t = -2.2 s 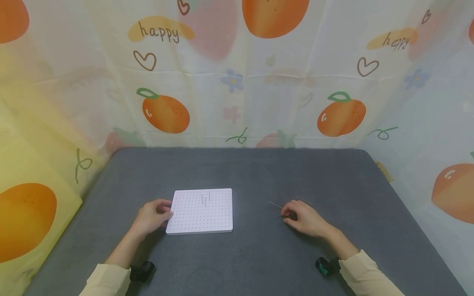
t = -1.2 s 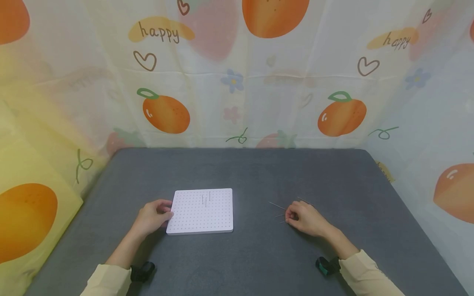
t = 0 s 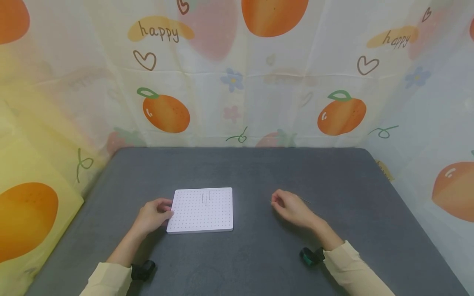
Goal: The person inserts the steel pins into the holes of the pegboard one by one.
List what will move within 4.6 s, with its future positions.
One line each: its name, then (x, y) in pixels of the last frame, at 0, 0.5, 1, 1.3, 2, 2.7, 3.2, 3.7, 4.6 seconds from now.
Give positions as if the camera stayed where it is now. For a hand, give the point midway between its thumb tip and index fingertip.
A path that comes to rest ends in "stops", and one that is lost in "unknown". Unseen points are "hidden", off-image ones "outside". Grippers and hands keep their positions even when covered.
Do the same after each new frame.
thin steel pin: (271, 207) (260, 204) (244, 203) (234, 202) (217, 198) (213, 197) stops
right hand: (267, 203) (256, 199) (241, 199) (230, 199) (215, 195) (211, 196) (210, 196) (213, 196) (243, 190)

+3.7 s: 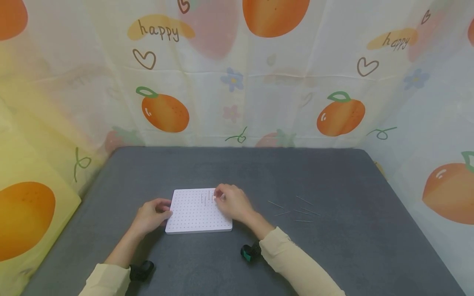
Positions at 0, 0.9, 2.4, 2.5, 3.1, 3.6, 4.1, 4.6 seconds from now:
thin steel pin: (282, 214) (282, 214) (282, 214) (282, 214) (281, 215) (282, 216) (280, 209) (275, 202)
right hand: (212, 197) (243, 190) (275, 212) (276, 212) (280, 214) (281, 214) (277, 206) (270, 198)

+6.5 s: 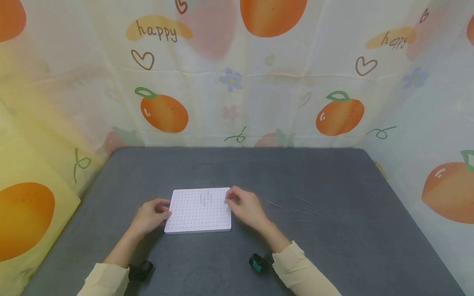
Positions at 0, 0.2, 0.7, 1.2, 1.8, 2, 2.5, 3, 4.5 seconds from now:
thin steel pin: (226, 203) (221, 205) (215, 205) (212, 204) stops
right hand: (223, 200) (220, 201) (213, 203) (210, 203) (209, 203) (209, 202) (208, 204) (209, 204) (258, 196)

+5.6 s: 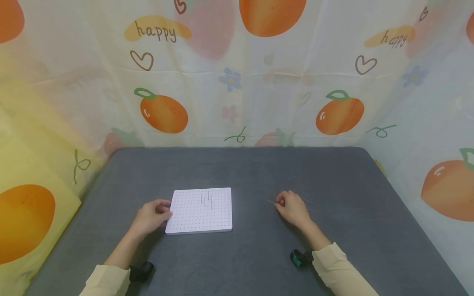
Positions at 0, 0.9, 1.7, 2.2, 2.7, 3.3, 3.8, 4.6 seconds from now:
thin steel pin: (275, 203) (275, 203) (260, 200) (248, 200) (236, 200) (223, 199) (217, 201) (216, 201)
right hand: (272, 204) (271, 202) (257, 194) (245, 195) (233, 197) (221, 195) (215, 198) (213, 200)

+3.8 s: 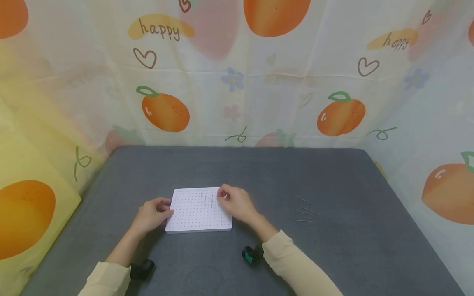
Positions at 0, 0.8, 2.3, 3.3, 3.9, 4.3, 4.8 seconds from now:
right hand: (216, 197) (213, 199) (233, 197) (282, 211) (299, 217) (300, 221) (300, 222)

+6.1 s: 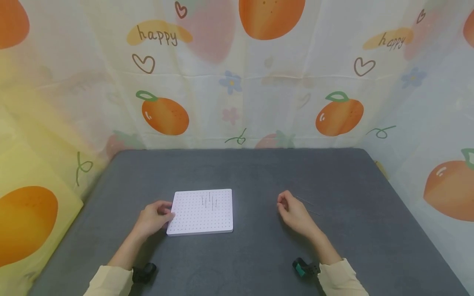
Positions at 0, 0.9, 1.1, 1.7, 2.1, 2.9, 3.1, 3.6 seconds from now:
thin steel pin: (278, 207) (237, 206) (229, 207) (214, 210) (210, 211) stops
right hand: (274, 203) (234, 202) (227, 204) (211, 207) (207, 208) (205, 210) (205, 210) (216, 206)

